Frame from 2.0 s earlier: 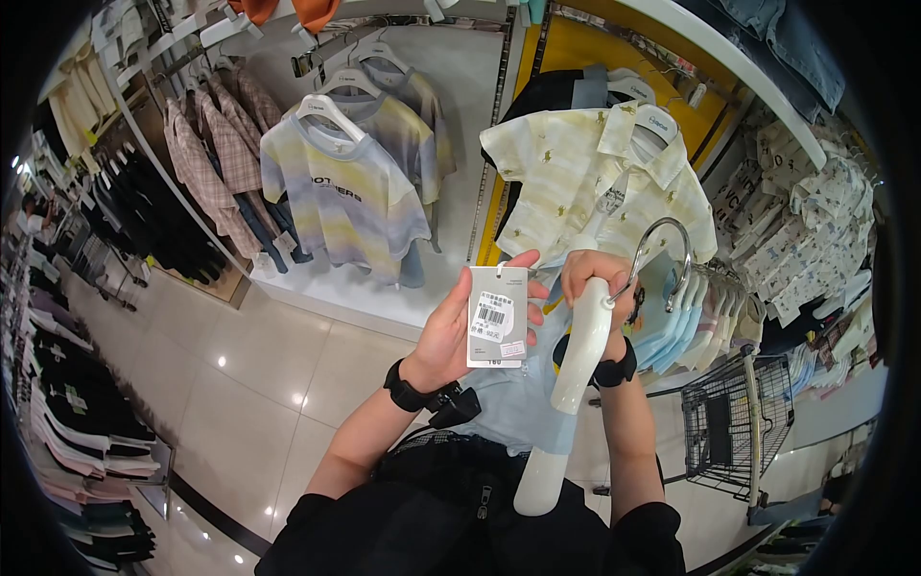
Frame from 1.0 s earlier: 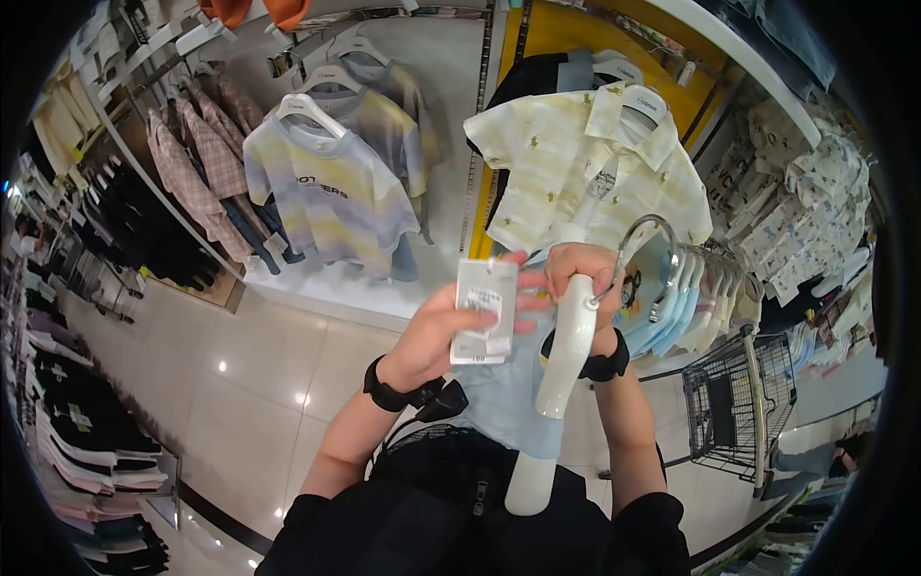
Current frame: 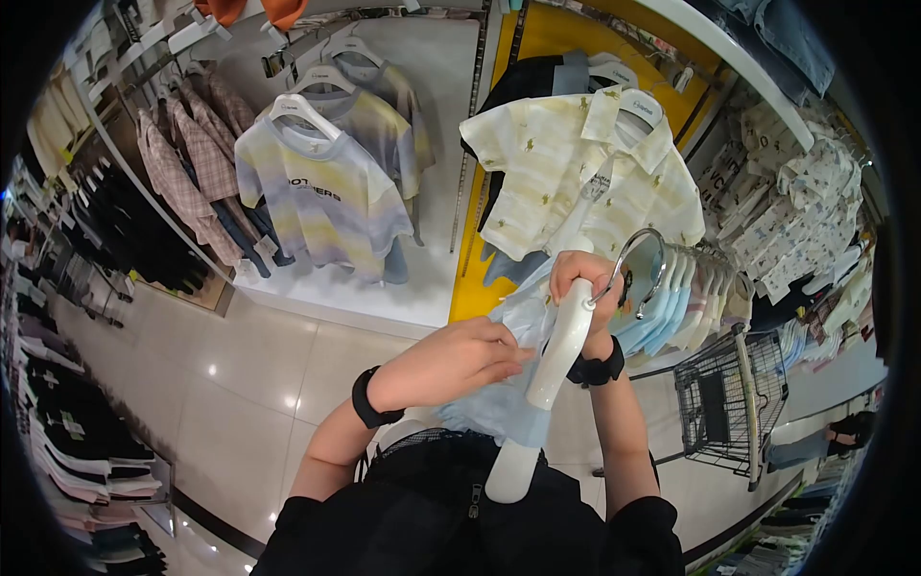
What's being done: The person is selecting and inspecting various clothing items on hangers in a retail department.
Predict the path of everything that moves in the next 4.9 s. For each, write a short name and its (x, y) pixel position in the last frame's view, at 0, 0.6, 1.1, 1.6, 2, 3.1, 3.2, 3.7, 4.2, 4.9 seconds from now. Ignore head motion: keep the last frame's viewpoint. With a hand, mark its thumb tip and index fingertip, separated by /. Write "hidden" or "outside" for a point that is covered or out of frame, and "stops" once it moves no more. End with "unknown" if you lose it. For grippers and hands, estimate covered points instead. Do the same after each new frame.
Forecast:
light blue sleeveless top on white hanger: (518, 369) (511, 354) (497, 353) (525, 338) (539, 334) (520, 339) (524, 347) (499, 372) (636, 270) (740, 372)
metal shopping cart: (728, 399) (728, 399) (736, 382) (741, 379) (737, 371) (658, 417) (652, 416) (675, 346) (675, 346) (649, 385)
left hand: (513, 370)/(518, 352) (506, 354)/(497, 337) (503, 353)/(495, 338) (563, 336)/(552, 326) (575, 323)/(563, 313) (504, 349)/(503, 331) (499, 355)/(500, 337) (452, 374)/(472, 353) (443, 302)/(456, 237) (518, 387)/(537, 383)
right hand: (601, 269)/(564, 291) (627, 310)/(639, 288) (745, 428)/(766, 415) (740, 408)/(748, 406) (737, 406)/(741, 409) (566, 490)/(575, 492) (560, 500)/(564, 494) (534, 391)/(516, 335) (830, 225)/(817, 218) (837, 370)/(835, 377)

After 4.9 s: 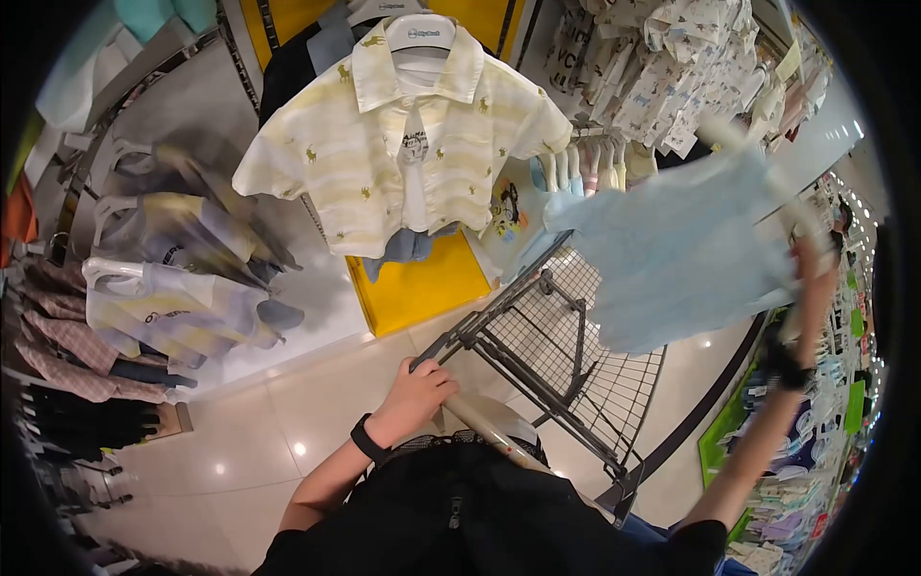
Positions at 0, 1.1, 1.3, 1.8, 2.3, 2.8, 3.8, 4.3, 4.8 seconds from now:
light blue sleeveless top on white hanger: (676, 252) (558, 326) (564, 314) stops
metal shopping cart: (568, 360) (579, 280) (570, 301) (548, 357) (557, 348) (511, 343) (317, 461) (243, 467) (176, 431)
left hand: (440, 399)/(455, 388) (439, 391)/(452, 385) (438, 388)/(454, 376) (324, 479)/(324, 479) (345, 512)/(347, 515) (240, 432)/(245, 432) (194, 472)/(198, 467) (40, 391)/(33, 382) (26, 348)/(21, 331)
right hand: (799, 243)/(796, 248) (576, 347)/(579, 344) (535, 356)/(533, 350) (480, 415)/(477, 394) (517, 365)/(527, 362) (481, 423)/(498, 423) (319, 474)/(336, 479) (252, 503)/(277, 508) (193, 478)/(208, 489)

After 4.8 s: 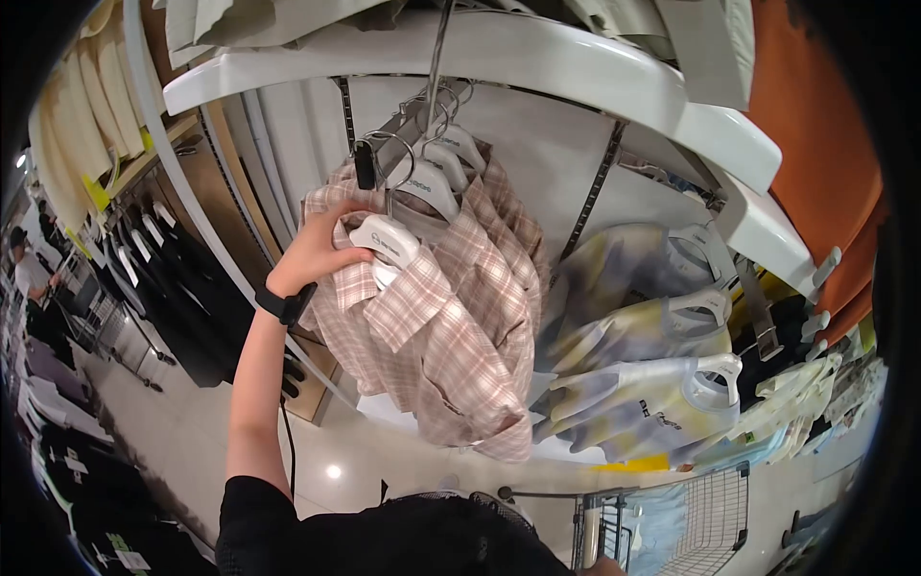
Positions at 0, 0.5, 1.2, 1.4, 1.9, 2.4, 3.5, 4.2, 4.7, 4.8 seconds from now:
metal shopping cart: (666, 527) (637, 520) (616, 518) stops
pink plaid shirt with white inner tee on hanger: (410, 331) (410, 310) (390, 326) (385, 325) (373, 322) (373, 323) (355, 339) (376, 339) (386, 323) (386, 323)
left hand: (376, 253)/(367, 208) (377, 222)/(368, 196) (331, 262)/(327, 230) (323, 262)/(320, 240) (316, 253)/(315, 227) (308, 323)/(302, 309) (276, 315)/(285, 301) (259, 336)/(269, 321) (235, 340)/(243, 322) (235, 339)/(244, 321)
right hand: (572, 570)/outside (540, 544)/(561, 550) (465, 303)/(489, 277) (467, 281)/(489, 262) (465, 279)/(489, 253) (382, 336)/(401, 344) (485, 369)/(484, 351) (364, 417)/(368, 409) (389, 390)/(386, 393) (383, 388)/(379, 394)

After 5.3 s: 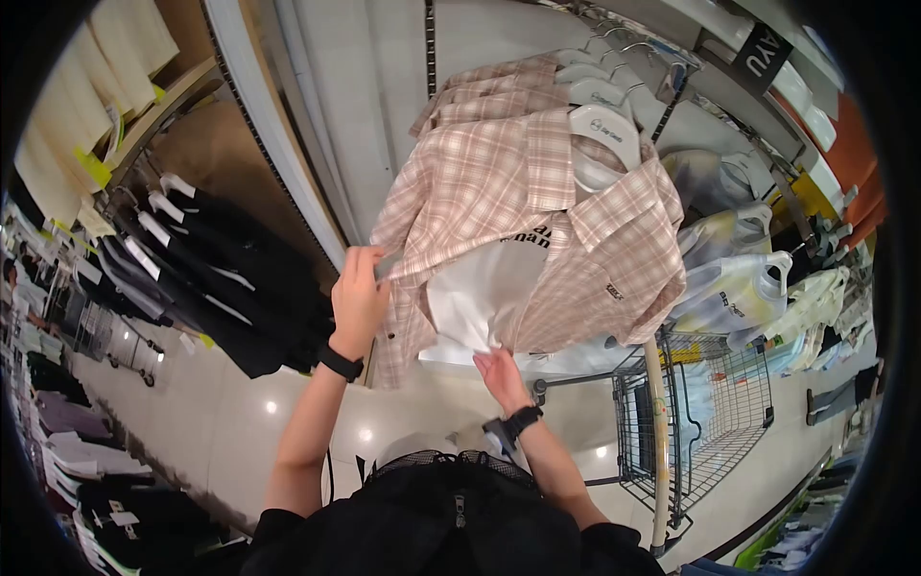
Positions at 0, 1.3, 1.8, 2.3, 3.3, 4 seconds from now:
pink plaid shirt with white inner tee on hanger: (525, 242) (539, 236) (574, 238) (579, 226) (586, 215) (589, 216)
left hand: (386, 276)/(388, 259) (517, 277)/(539, 261) (574, 186)/(573, 181) (580, 205)/(571, 197) (605, 200)/(593, 195) (592, 213)/(595, 205)
right hand: (492, 347)/(492, 345) (610, 216)/(605, 199) (624, 217)/(627, 196) (604, 232)/(602, 215) (611, 221)/(613, 213) (611, 226)/(616, 214)

